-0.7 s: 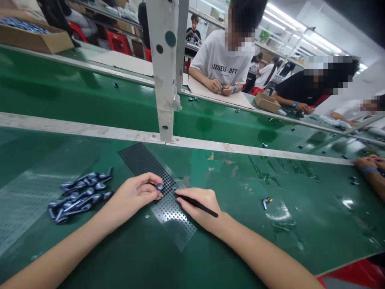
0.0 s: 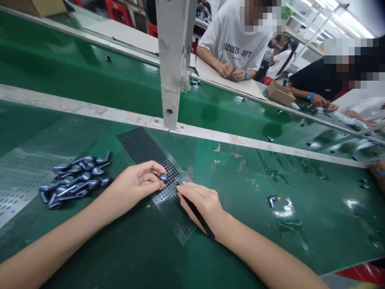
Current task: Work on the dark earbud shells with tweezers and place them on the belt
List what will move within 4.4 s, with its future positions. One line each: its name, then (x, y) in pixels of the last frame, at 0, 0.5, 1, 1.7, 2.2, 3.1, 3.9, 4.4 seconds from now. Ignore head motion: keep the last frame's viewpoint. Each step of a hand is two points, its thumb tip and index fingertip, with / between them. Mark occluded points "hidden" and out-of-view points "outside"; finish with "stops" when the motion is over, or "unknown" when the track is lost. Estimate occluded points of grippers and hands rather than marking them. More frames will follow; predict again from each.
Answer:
black tweezers: (196, 211) (196, 208) (209, 178) (201, 184) (212, 184) (213, 188) stops
dark blue earbud shell: (162, 177) (162, 180) (156, 179) (149, 192) (163, 202) (169, 203) stops
left hand: (168, 182)/(165, 175) (167, 184)/(165, 176) (170, 181)/(165, 172) (170, 190)/(165, 178) (172, 199)/(171, 185) (177, 200)/(173, 188) stops
right hand: (179, 197)/(167, 193) (180, 193)/(171, 191) (188, 175)/(189, 171) (185, 182)/(191, 180) (195, 181)/(198, 186) (195, 184)/(197, 190) stops

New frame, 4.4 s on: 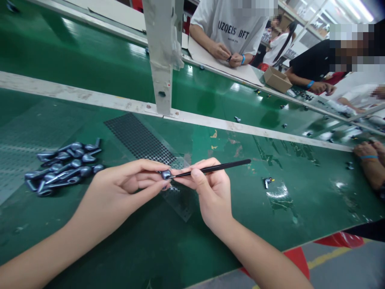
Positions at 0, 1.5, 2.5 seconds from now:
black tweezers: (212, 169) (210, 237) (217, 230)
right hand: (192, 165)/(194, 172) (175, 205)/(171, 202) (177, 204)/(174, 202)

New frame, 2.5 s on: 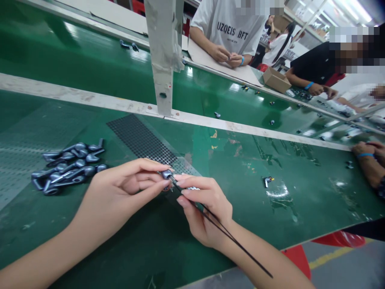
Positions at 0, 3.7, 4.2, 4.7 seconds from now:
black tweezers: (218, 226) hidden hidden (205, 175)
right hand: (179, 201)/(176, 199) (205, 145)/(204, 145) unknown

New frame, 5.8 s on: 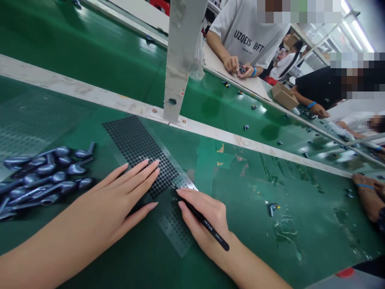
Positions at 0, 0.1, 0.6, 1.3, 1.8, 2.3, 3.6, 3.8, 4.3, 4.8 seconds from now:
black tweezers: (202, 219) (201, 222) (199, 227) (200, 219) (204, 214) (208, 206) (210, 192) (210, 194) (210, 199) (208, 208)
left hand: (149, 204)/(165, 171) (150, 204)/(166, 170) (150, 204)/(165, 171) (147, 206)/(163, 172) (149, 209)/(164, 171) (145, 204)/(165, 174) (146, 204)/(165, 173) (146, 204)/(164, 171) (149, 206)/(167, 173) (152, 203)/(164, 191)
right hand: (182, 204)/(171, 193) (181, 205)/(169, 193) (183, 204)/(173, 195) (183, 202)/(172, 194) (183, 201)/(174, 192) (185, 198)/(179, 189) (186, 187)/(183, 185) (186, 188)/(182, 187) (185, 195)/(182, 190) (184, 206)/(178, 200)

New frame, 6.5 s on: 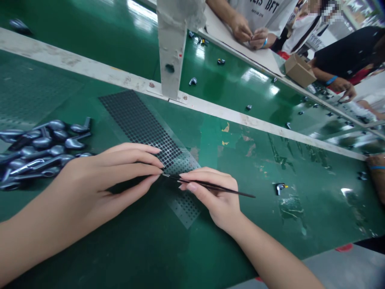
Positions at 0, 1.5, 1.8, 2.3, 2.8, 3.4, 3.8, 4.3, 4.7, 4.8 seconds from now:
black tweezers: (211, 186) (219, 168) (227, 163) (231, 154) (228, 152) hidden hidden hidden hidden hidden
right hand: (183, 184)/(176, 180) (206, 162)/(196, 157) (216, 156)/(205, 147) (224, 147)/(211, 140) (223, 149)/(209, 146) unknown

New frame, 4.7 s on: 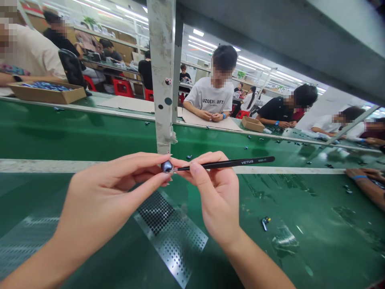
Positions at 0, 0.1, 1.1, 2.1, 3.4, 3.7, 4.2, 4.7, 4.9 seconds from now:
black tweezers: (224, 164) (225, 164) (225, 164) (224, 164) (226, 164) (225, 164) (232, 170) (220, 236) (210, 241)
left hand: (170, 173)/(171, 159) (169, 173)/(171, 159) (170, 173)/(173, 160) (168, 174)/(170, 159) (168, 174)/(167, 159) (167, 175)/(164, 160) (168, 175)/(165, 159) (166, 175)/(164, 161) (164, 178)/(162, 162)
right hand: (189, 160)/(194, 168) (189, 159)/(195, 169) (189, 159)/(195, 168) (190, 159)/(196, 169) (191, 160)/(197, 168) (189, 160)/(196, 168) (189, 165)/(194, 171) (167, 198)/(170, 216) (168, 202)/(166, 225)

